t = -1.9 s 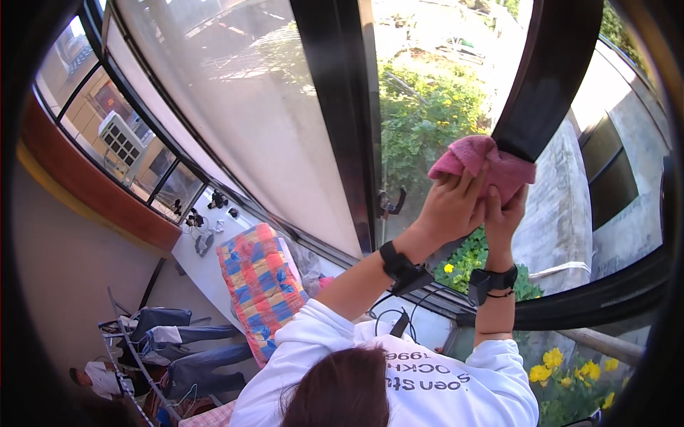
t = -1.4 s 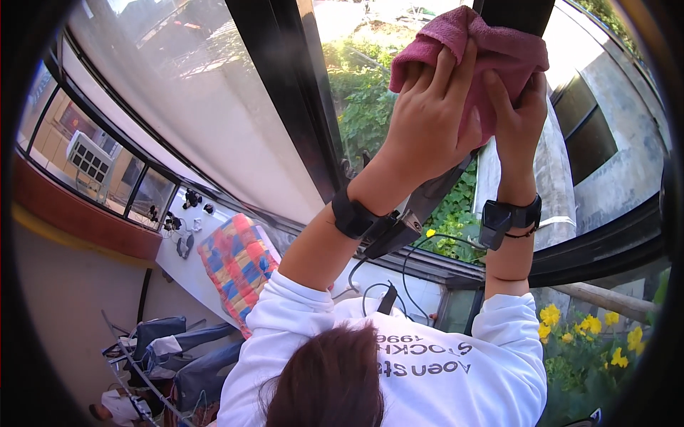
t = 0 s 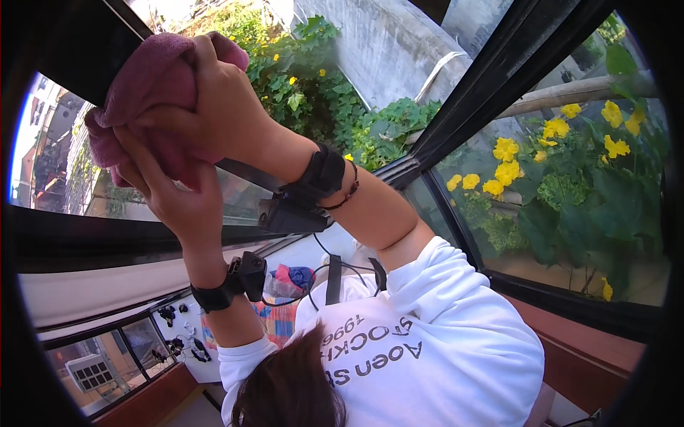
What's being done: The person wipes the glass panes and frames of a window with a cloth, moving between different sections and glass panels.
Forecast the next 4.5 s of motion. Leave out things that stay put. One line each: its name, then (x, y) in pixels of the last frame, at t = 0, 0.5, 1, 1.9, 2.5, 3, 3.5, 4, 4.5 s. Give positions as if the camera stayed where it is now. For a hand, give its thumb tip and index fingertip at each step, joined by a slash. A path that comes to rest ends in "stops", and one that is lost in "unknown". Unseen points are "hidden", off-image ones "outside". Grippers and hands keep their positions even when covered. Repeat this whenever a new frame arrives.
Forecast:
pink cleaning cloth: (155, 94) (251, 173) (207, 135) (223, 170) (225, 178) (234, 140) (320, 81) (427, 70) (488, 68)
black-framed glass window sash: (112, 192) (112, 192) (112, 192) (112, 192) (112, 192) (151, 165) (206, 102) (240, 85) (247, 76)
left hand: (188, 160)/(123, 126) (262, 211)/(236, 183) (214, 200)/(175, 178) (217, 207)/(161, 210) (221, 206)/(165, 212) (239, 189)/(177, 185) (321, 156)/(301, 96) (399, 116)/(397, 56) (448, 92)/(453, 44)
right hand: (146, 136)/(185, 54) (250, 179)/(261, 148) (203, 163)/(219, 115) (209, 195)/(214, 138) (215, 200)/(208, 156) (226, 158)/(238, 114) (327, 81)/(340, 55) (436, 84)/(465, 52) (496, 80)/(526, 58)

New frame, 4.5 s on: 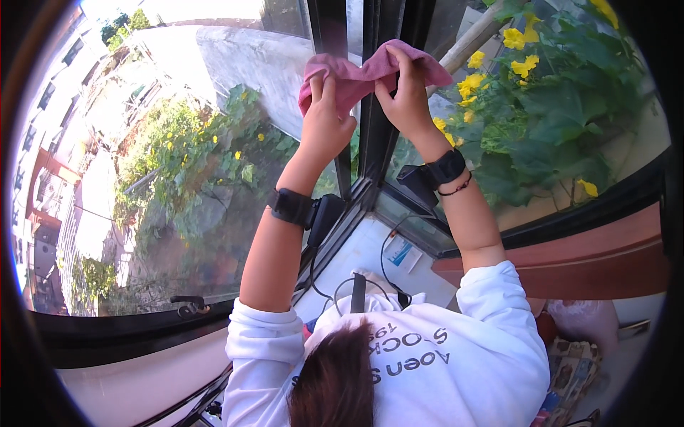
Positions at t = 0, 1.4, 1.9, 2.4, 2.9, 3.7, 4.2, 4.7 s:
pink cleaning cloth: (366, 77) (391, 72) outside (322, 16) (365, 135) (77, 189) (210, 170) (193, 238)
black-framed glass window sash: (187, 176) (200, 136) (174, 186) stops
left hand: (345, 114)/(330, 74) (363, 82)/(360, 50) (287, 28)/outside (294, 84)/(289, 40) (345, 183)/(338, 152) (89, 230)/(31, 241) (202, 267)/(161, 254) (175, 285)/(137, 254)
right hand: (377, 82)/(390, 50) (404, 84)/(416, 56) outside (315, 19)/(317, 14) (365, 133)/(366, 104) (103, 123)/(63, 60) (221, 195)/(199, 158) (229, 162)/(217, 149)

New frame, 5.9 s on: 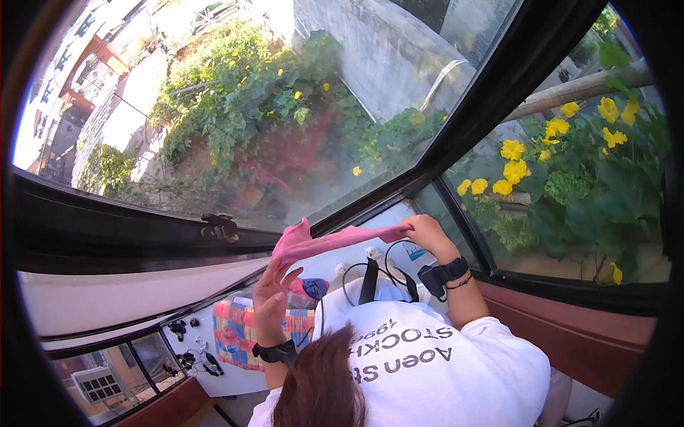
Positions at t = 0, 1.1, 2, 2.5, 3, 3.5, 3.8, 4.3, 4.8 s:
pink cleaning cloth: (337, 240) (385, 247) (368, 229) (383, 182) (404, 271) (415, 249) (464, 248) (532, 235) (608, 207)
left hand: (280, 298)/(277, 257) (299, 308)/(317, 279) (303, 285)/(315, 251) (288, 238)/(298, 194) (336, 241)/(338, 236) (333, 242)/(349, 235) (391, 252)/(396, 254) (474, 202)/(486, 204) (580, 137)/(587, 127)
right hand: (401, 233)/(399, 229) (463, 216)/(454, 220) (429, 204)/(425, 202) (460, 173)/(454, 168) (469, 268)/(475, 248) (479, 247)/(477, 230) (514, 246)/(511, 231) (571, 259)/(573, 249) (622, 268)/(632, 244)

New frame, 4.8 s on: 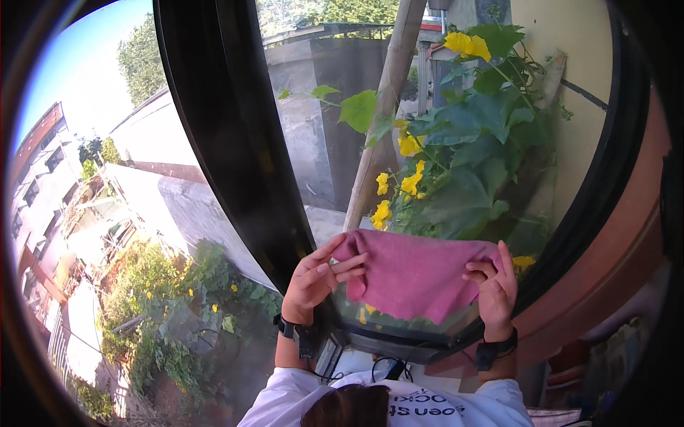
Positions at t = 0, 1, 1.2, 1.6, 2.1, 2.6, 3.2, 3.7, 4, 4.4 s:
pink cleaning cloth: (417, 273) (368, 108) (414, 103) (537, 126) (528, 206) (449, 103) (338, 161) (367, 175) (453, 164) (498, 275)
left hand: (329, 266)/(346, 236) (327, 120)/(300, 88) (375, 114)/(352, 74) (513, 140)/(505, 91) (518, 228)/(518, 206) (414, 138)/(395, 98) (324, 209)/(298, 188) (338, 213)/(314, 190) (411, 198)/(396, 163) (468, 301)/(471, 285)
right hand: (494, 283)/(497, 242) (368, 136)/(398, 92) (413, 132)/(458, 90) (535, 153)/(577, 129) (531, 226)/(570, 216) (472, 117)/(507, 82) (327, 179)/(345, 140) (365, 187)/(384, 154) (464, 177)/(506, 152) (514, 283)/(537, 272)

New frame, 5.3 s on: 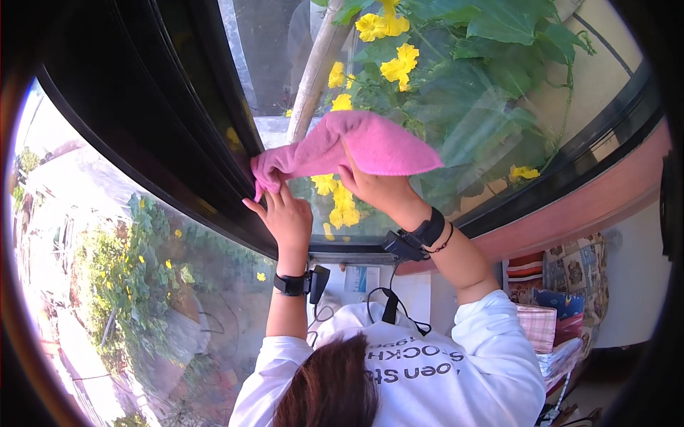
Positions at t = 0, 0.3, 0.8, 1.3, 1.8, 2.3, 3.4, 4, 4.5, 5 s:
pink cleaning cloth: (344, 147) (348, 158) (454, 128) (434, 213) (371, 249) (338, 166) (368, 160) (447, 156) (417, 151) (420, 148)
left hand: (293, 199)/(275, 175) (308, 203)/(285, 174) (403, 178)/(399, 131) (393, 249)/(396, 234) (327, 253)/(331, 239) (332, 192)/(291, 153) (350, 184)/(318, 149) (415, 184)/(413, 162) (388, 178)/(384, 161) (391, 180)/(387, 160)
right hand: (344, 169)/(346, 137) (370, 171)/(369, 143) (484, 154)/(495, 133) (460, 226)/(462, 215) (403, 220)/(395, 222) (377, 179)/(395, 141) (411, 169)/(427, 145) (471, 173)/(498, 154) (438, 165)/(473, 143) (439, 163)/(475, 138)

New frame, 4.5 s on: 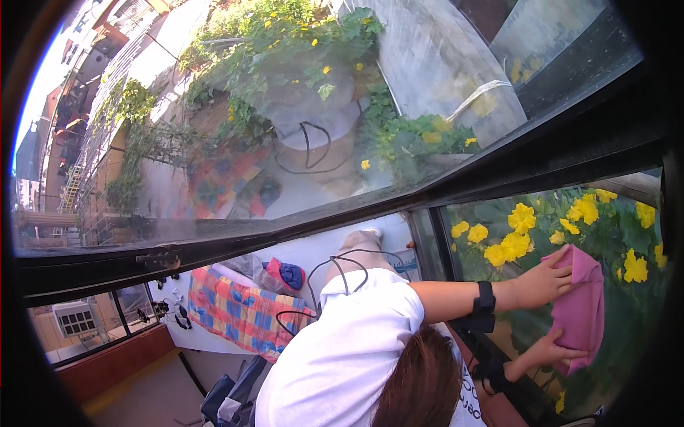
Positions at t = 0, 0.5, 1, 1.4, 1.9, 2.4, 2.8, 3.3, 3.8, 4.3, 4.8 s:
pink cleaning cloth: (579, 307) (581, 309) (581, 308) (579, 311) (579, 292) (574, 285) (573, 286) (570, 272) (572, 292) (563, 354) (573, 291)
left hand: (557, 292)/(571, 283) (556, 295)/(572, 285) (556, 296)/(575, 285) (555, 293)/(572, 284) (549, 272)/(570, 259) (535, 269)/(563, 247) (541, 281)/(574, 243) (535, 257)/(565, 221) (535, 274)/(573, 244) (548, 340)/(568, 331) (540, 278)/(567, 249)
right hand: (565, 327)/(587, 351) (566, 326)/(588, 351) (567, 324)/(588, 352) (566, 323)/(588, 350) (572, 316)/(594, 333) (564, 310)/(591, 317) (559, 324)/(588, 326) (557, 308)/(588, 305) (567, 320)/(587, 340) (550, 376)/(561, 396) (564, 312)/(590, 337)

